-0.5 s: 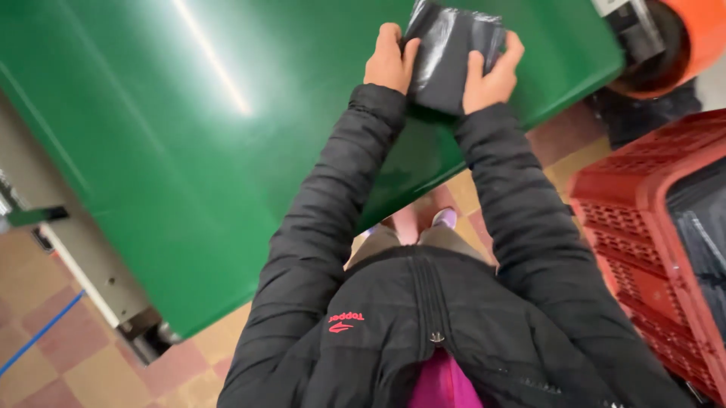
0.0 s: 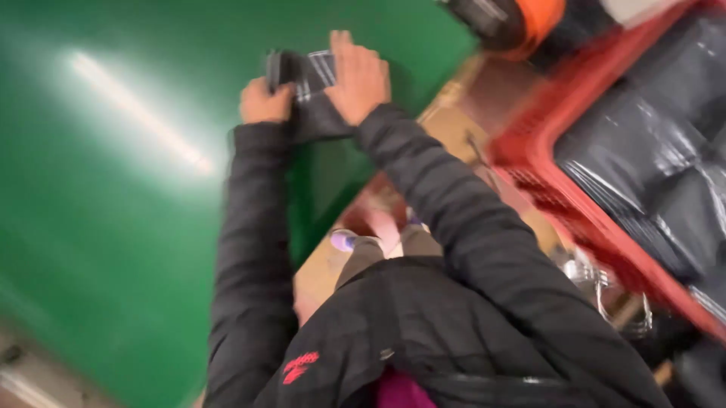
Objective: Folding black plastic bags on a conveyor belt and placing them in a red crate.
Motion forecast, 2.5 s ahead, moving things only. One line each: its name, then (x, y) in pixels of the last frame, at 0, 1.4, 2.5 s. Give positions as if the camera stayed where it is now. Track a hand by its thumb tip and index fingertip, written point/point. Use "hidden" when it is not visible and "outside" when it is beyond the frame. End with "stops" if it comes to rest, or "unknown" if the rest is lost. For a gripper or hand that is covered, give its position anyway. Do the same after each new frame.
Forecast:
folded black plastic bag: (314, 93) outside hidden
left hand: (291, 90)/(271, 88) (399, 162)/(392, 164) (408, 149)/(406, 134)
right hand: (327, 94)/(336, 39) outside (485, 48)/(516, 19)

